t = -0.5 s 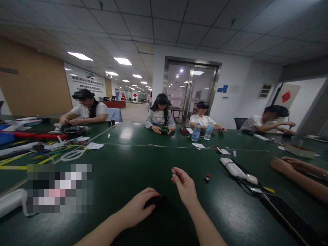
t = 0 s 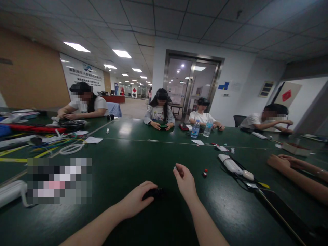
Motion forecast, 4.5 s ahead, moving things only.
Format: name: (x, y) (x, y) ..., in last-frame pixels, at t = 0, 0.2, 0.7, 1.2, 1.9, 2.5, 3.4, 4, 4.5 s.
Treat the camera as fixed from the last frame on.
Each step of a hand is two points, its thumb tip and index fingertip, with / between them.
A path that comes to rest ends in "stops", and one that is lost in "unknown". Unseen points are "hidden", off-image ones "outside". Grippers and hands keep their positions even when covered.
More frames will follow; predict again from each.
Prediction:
small black plastic device: (154, 193) (153, 192) (153, 194) (154, 195) (155, 195) (125, 170) (95, 167) stops
tiny metal part: (175, 167) (167, 172) hidden hidden hidden hidden hidden hidden hidden
left hand: (153, 199)/(160, 189) (152, 200)/(157, 187) (152, 199)/(156, 192) (152, 200)/(157, 196) (152, 200)/(159, 198) (123, 174)/(128, 169) (95, 168)/(94, 164) stops
right hand: (175, 170)/(175, 164) (168, 176)/(167, 170) (159, 197)/(153, 191) (159, 196)/(154, 192) (159, 198)/(154, 195) (164, 189)/(161, 183) stops

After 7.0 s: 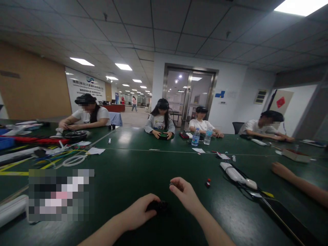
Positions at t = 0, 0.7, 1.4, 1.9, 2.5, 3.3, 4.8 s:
small black plastic device: (158, 206) (157, 208) (156, 206) (155, 206) (155, 208) (137, 190) (105, 179)
tiny metal part: (171, 182) (173, 191) (171, 193) (173, 192) hidden hidden hidden
left hand: (155, 215)/(161, 205) (154, 215)/(161, 206) (154, 215)/(160, 204) (153, 214)/(159, 199) (153, 214)/(159, 204) (133, 197)/(141, 192) (103, 181)/(104, 176)
right hand: (170, 187)/(170, 184) (174, 196)/(173, 189) (171, 197)/(170, 189) (173, 195)/(173, 190) (162, 212)/(158, 207) (168, 204)/(166, 199) (170, 202)/(168, 200)

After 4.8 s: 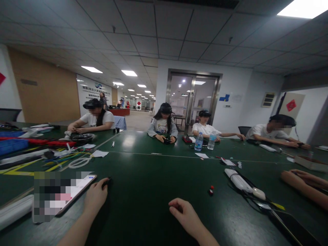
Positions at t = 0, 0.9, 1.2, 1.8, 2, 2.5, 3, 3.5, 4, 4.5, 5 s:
left hand: (105, 184)/(106, 179) (105, 184)/(107, 180) (106, 184)/(107, 180) (106, 184)/(107, 179) (106, 184)/(108, 179) (106, 185)/(108, 180) (105, 178)/(102, 174) (107, 177)/(103, 173) (105, 178)/(101, 174) (104, 179)/(101, 174) (113, 182)/(110, 175)

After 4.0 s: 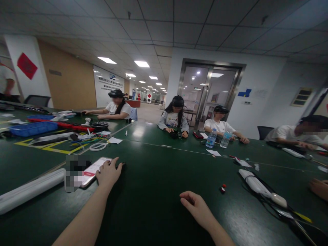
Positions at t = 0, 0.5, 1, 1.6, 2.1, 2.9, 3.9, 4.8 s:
small black plastic device: (122, 165) (122, 165) (124, 167) (125, 167) (126, 168) (126, 169) (125, 168) (172, 204)
left hand: (120, 163)/(117, 158) (119, 163)/(117, 158) (127, 167)/(124, 160) (124, 169)/(124, 165) (125, 168)/(126, 165) (126, 171)/(125, 165) (124, 168)/(125, 166) (170, 213)/(175, 199)
right hand: (182, 200)/(179, 198) (182, 199)/(179, 198) (181, 199)/(179, 198) (181, 199)/(179, 198) (181, 199)/(179, 197) (181, 200)/(179, 198) (181, 200)/(178, 198) (176, 214)/(173, 207)

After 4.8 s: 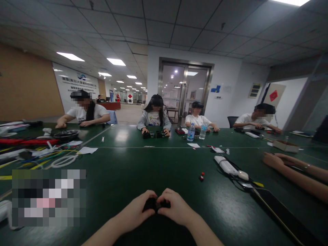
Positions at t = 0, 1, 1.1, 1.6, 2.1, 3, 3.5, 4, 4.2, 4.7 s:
small black plastic device: (155, 204) (154, 203) (153, 203) (152, 203) (151, 204) (151, 204) (150, 204) (150, 204) (143, 198) (91, 179)
tiny metal part: hidden (169, 184) (168, 185) (167, 187) (156, 203) (157, 204) (155, 205) (155, 205) hidden hidden
left hand: (153, 214)/(158, 199) (151, 210)/(156, 195) (151, 211)/(155, 197) (150, 210)/(156, 198) (150, 210)/(156, 199) (151, 211)/(157, 200) (151, 210)/(157, 199) (151, 212)/(158, 197) (143, 205)/(148, 195) (93, 180)/(87, 181)
right hand: (160, 213)/(157, 206) (169, 186)/(167, 184) (168, 187)/(167, 185) (168, 189)/(166, 187) (158, 209)/(154, 203) (158, 208)/(154, 204) (157, 211)/(152, 204) (158, 207)/(154, 204) (161, 201)/(159, 194) (167, 194)/(164, 192)

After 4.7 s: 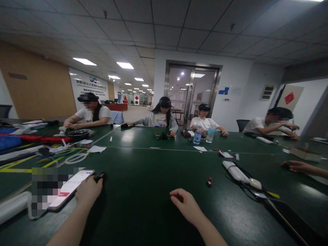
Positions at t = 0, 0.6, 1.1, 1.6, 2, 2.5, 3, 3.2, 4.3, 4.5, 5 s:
small black plastic device: (99, 177) (102, 177) (102, 177) (158, 199) (161, 210) (162, 208) (161, 205) (160, 206) stops
tiny metal part: hidden hidden hidden hidden hidden (186, 178) (180, 183) (179, 182) (164, 205) hidden hidden
left hand: (101, 178)/(95, 179) (101, 177)/(101, 173) (101, 177)/(102, 174) (151, 204)/(155, 188) (159, 218)/(163, 194) (159, 217)/(162, 194) (159, 216)/(164, 201) (158, 215)/(162, 201) (158, 214)/(164, 203) (158, 214)/(165, 203) (158, 214)/(165, 200)
right hand: (172, 198)/(170, 195) (172, 198)/(169, 196) (172, 199)/(169, 196) (166, 213)/(164, 194) (168, 224)/(165, 212) (186, 181)/(186, 178) (180, 185)/(180, 181) (179, 185)/(178, 181) (165, 213)/(163, 207) (164, 215)/(161, 208) (164, 216)/(161, 209)

